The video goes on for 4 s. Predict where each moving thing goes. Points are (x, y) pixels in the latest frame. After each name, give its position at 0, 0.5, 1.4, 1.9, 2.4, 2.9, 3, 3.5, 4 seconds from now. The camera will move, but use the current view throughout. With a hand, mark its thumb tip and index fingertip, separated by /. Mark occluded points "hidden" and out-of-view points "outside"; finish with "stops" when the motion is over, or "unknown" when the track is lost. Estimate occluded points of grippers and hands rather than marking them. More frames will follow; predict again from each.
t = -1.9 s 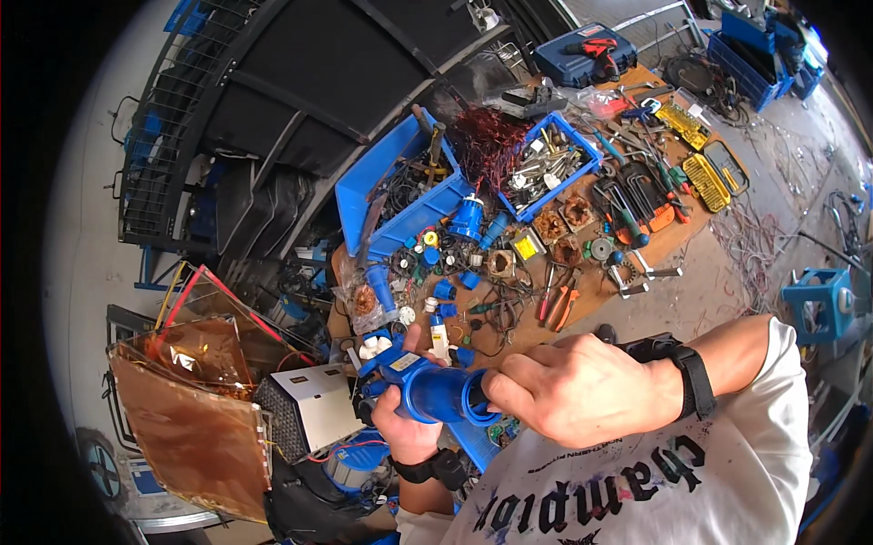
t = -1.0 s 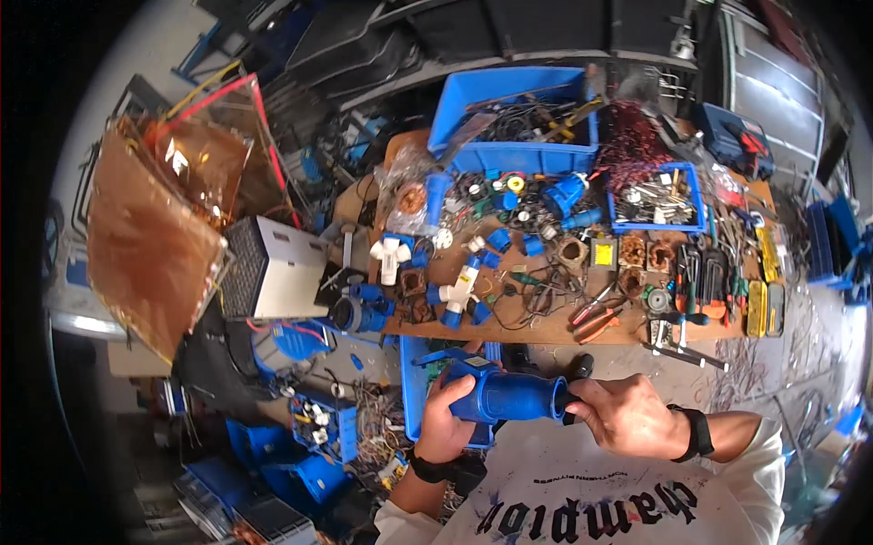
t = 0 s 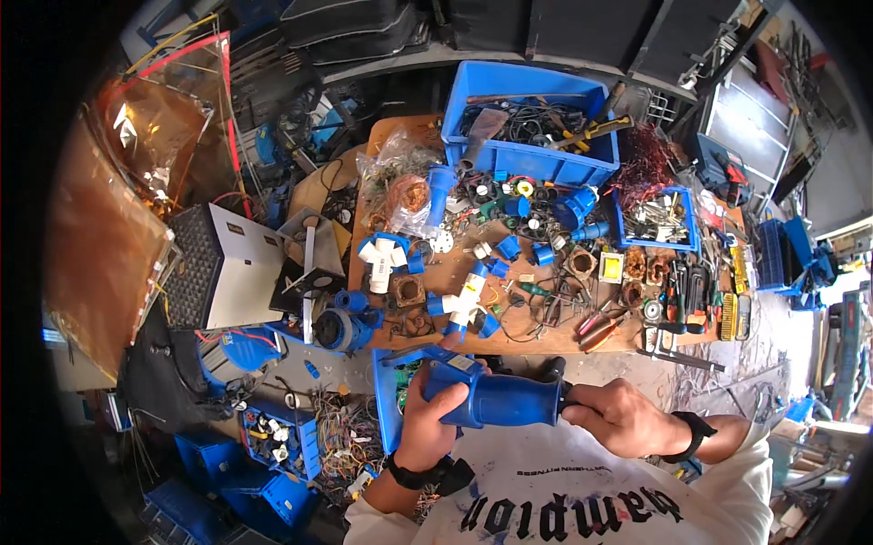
blue industrial socket connector with hinged lid: (494, 398) (501, 399) (490, 416) (485, 416) (478, 407) (486, 385) (491, 372) (542, 346) (574, 336)
left hand: (461, 389)/(454, 339) (465, 383)/(469, 346) (456, 402)/(460, 372) (452, 397)/(457, 371) (446, 395)/(449, 363) (496, 397)/(460, 338) (515, 390)/(474, 326) (565, 411)/(541, 309) (594, 390)/(568, 285)
right hand: (566, 415)/(577, 413) (581, 422)/(588, 411) (571, 435)/(577, 422) (560, 432)/(570, 421) (553, 426)/(565, 416) (572, 403)/(573, 391) (578, 382)/(575, 373) (592, 358)/(576, 353) (576, 349)/(574, 323)

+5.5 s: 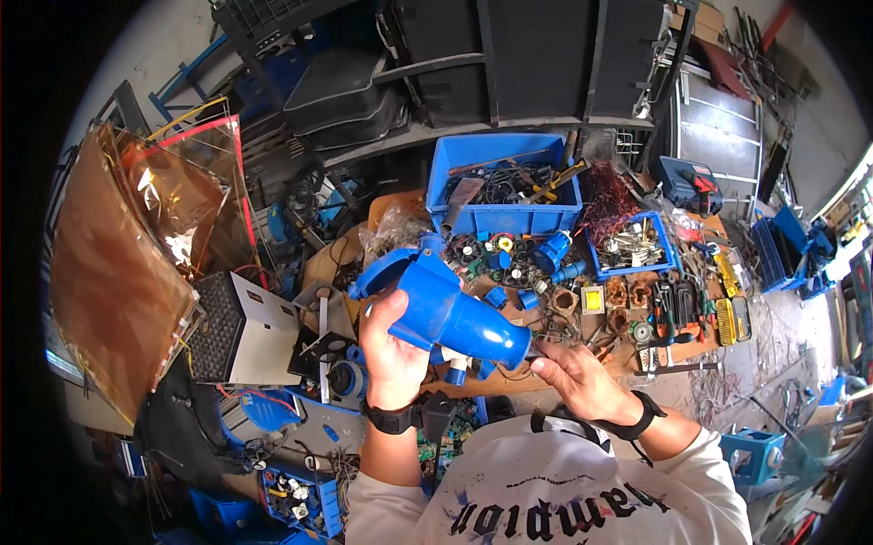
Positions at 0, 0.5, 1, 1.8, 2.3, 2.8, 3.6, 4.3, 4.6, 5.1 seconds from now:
blue industrial socket connector with hinged lid: (439, 308) (430, 298) (435, 302) (447, 315) (429, 316) (483, 299) (506, 313) (516, 353) (515, 370) (519, 378)
left hand: (389, 291)/(422, 259) (363, 271)/(414, 250) (370, 266)/(435, 253) (381, 280)/(442, 269) (363, 284)/(414, 265) (517, 317)/(463, 250) (532, 333)/(479, 266) (533, 399)/(519, 312) (535, 406)/(534, 335) (537, 418)/(541, 347)
right hand: (531, 362)/(544, 370) (519, 360)/(530, 365) (495, 361)/(518, 367) (502, 380)/(524, 372) (500, 379)/(519, 382) (528, 348)/(518, 335) (517, 350)/(517, 285) (577, 217)/(550, 257) (574, 214)/(537, 263) (562, 224)/(530, 271)

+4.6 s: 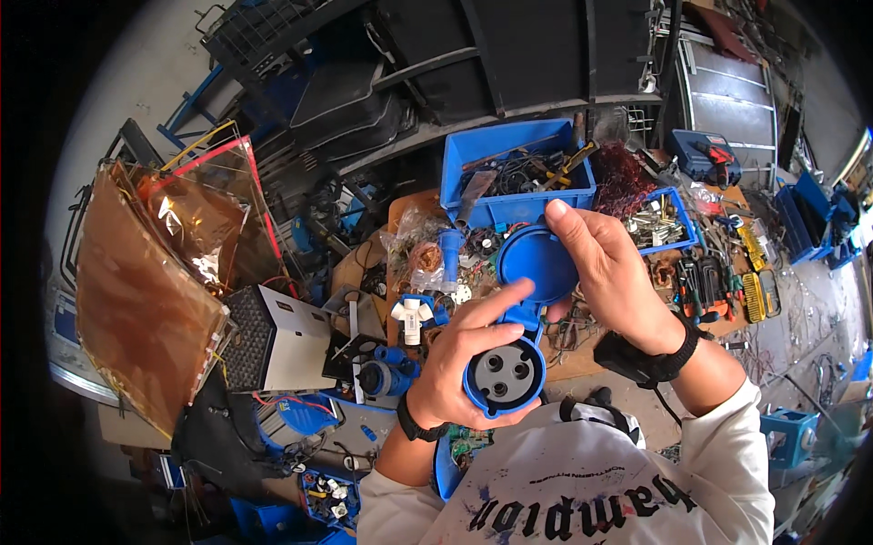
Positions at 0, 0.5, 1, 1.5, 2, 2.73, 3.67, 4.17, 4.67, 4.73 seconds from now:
blue industrial socket connector with hinged lid: (507, 361) (514, 369) (515, 379) (505, 381) (501, 386) (485, 377) (482, 374) (482, 339) (504, 341) (505, 344)
left hand: (537, 396)/(522, 326) (538, 409)/(529, 337) (539, 413)/(530, 347) (531, 413)/(465, 349) (510, 423)/(481, 342) (493, 405)/(477, 340) (488, 404)/(470, 352) (454, 417)/(467, 303) (477, 326)/(491, 322) (481, 325)/(497, 325)
right hand: (552, 199)/(526, 252) (547, 211)/(524, 261) (548, 217)/(527, 276) (558, 228)/(533, 277) (551, 247)/(528, 292) (517, 242)/(503, 299) (520, 260)/(496, 298) (515, 253)/(508, 279) (513, 278)/(522, 287) (511, 287)/(522, 292)

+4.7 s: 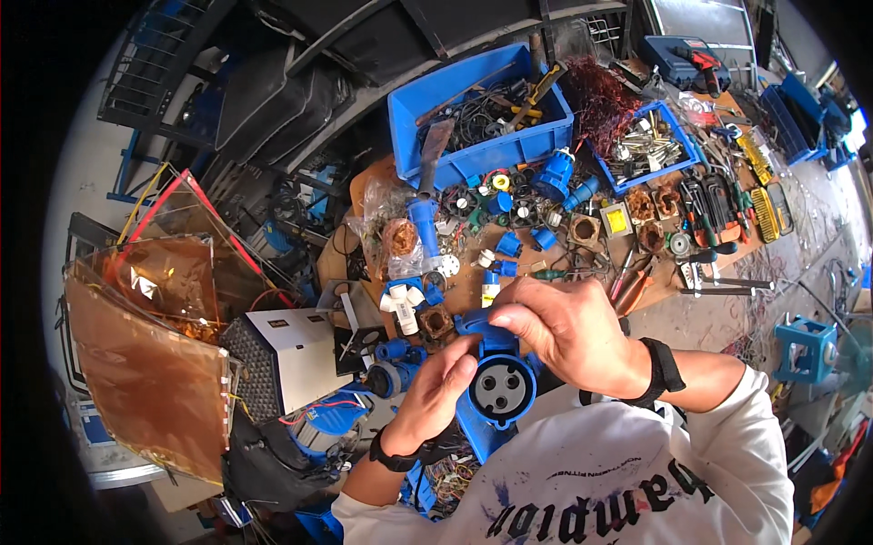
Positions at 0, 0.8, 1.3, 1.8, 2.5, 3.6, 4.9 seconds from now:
blue industrial socket connector with hinged lid: (501, 379) (474, 366) (438, 368) (431, 398) (431, 400) (479, 378) (451, 371)
green-handled screwdriver: (550, 275) (550, 275) (550, 275) (550, 275) (541, 276) (636, 301) (554, 258)
left hand: (468, 355)/(488, 338) (415, 351)/(472, 330) (394, 351)/(436, 350) (395, 379)/(429, 383) (392, 385)/(427, 386) (433, 363)/(474, 359) (410, 349)/(447, 355)
right hand: (492, 320)/(508, 314) (565, 319)/(562, 306) (607, 337)/(606, 339) (556, 287)/(554, 278) (550, 279)/(548, 269) (631, 299)/(635, 294) (615, 309)/(611, 294)

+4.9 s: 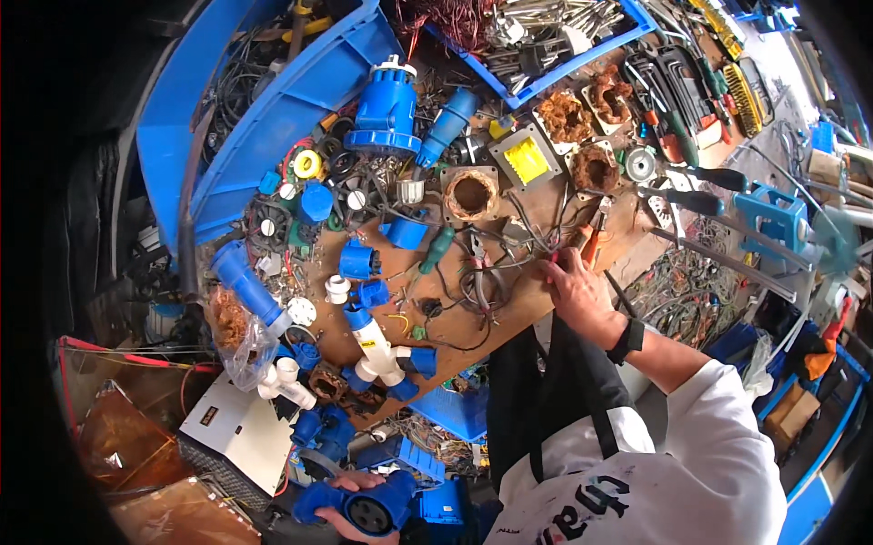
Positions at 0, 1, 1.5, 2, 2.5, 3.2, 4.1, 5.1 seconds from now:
blue industrial socket connector with hinged lid: (366, 505) outside hidden hidden hidden hidden hidden hidden
red-handled screwdriver: (554, 260) (760, 423) hidden hidden hidden hidden hidden hidden
left hand: (308, 509)/(350, 486) outside unknown
right hand: (555, 286)/(545, 266) (746, 423)/(764, 382) unknown

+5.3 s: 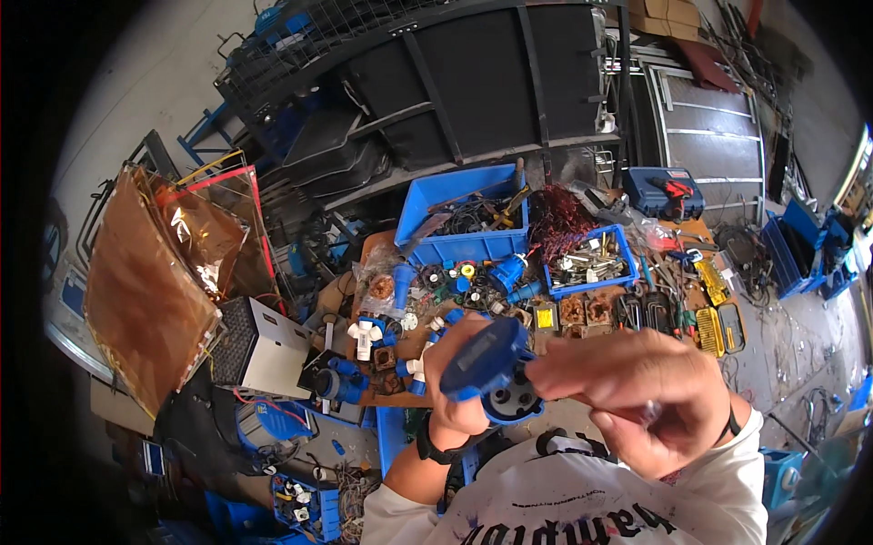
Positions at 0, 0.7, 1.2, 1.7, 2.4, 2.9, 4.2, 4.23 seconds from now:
blue industrial socket connector with hinged lid: (503, 384) (508, 411) (520, 400) (496, 369) (387, 338) (380, 342) (381, 349) (382, 349)
red-handled screwdriver: (600, 398) (600, 494) (612, 448) (553, 371) (351, 311) (314, 316) (343, 328) (344, 329)
left hand: (481, 373)/(506, 332) (528, 395)/(502, 371) (507, 394)/(514, 352) (459, 335)/(494, 325) (363, 304)/(403, 306) (364, 303)/(395, 317) (362, 309)/(401, 314) (363, 310)/(402, 315)
right hand: (586, 428)/(579, 408) (588, 535)/(611, 543) (597, 499)/(602, 496) (543, 384)/(531, 346) (375, 325)/(332, 297) (325, 336)/(298, 299) (348, 352)/(332, 302) (349, 352)/(330, 303)

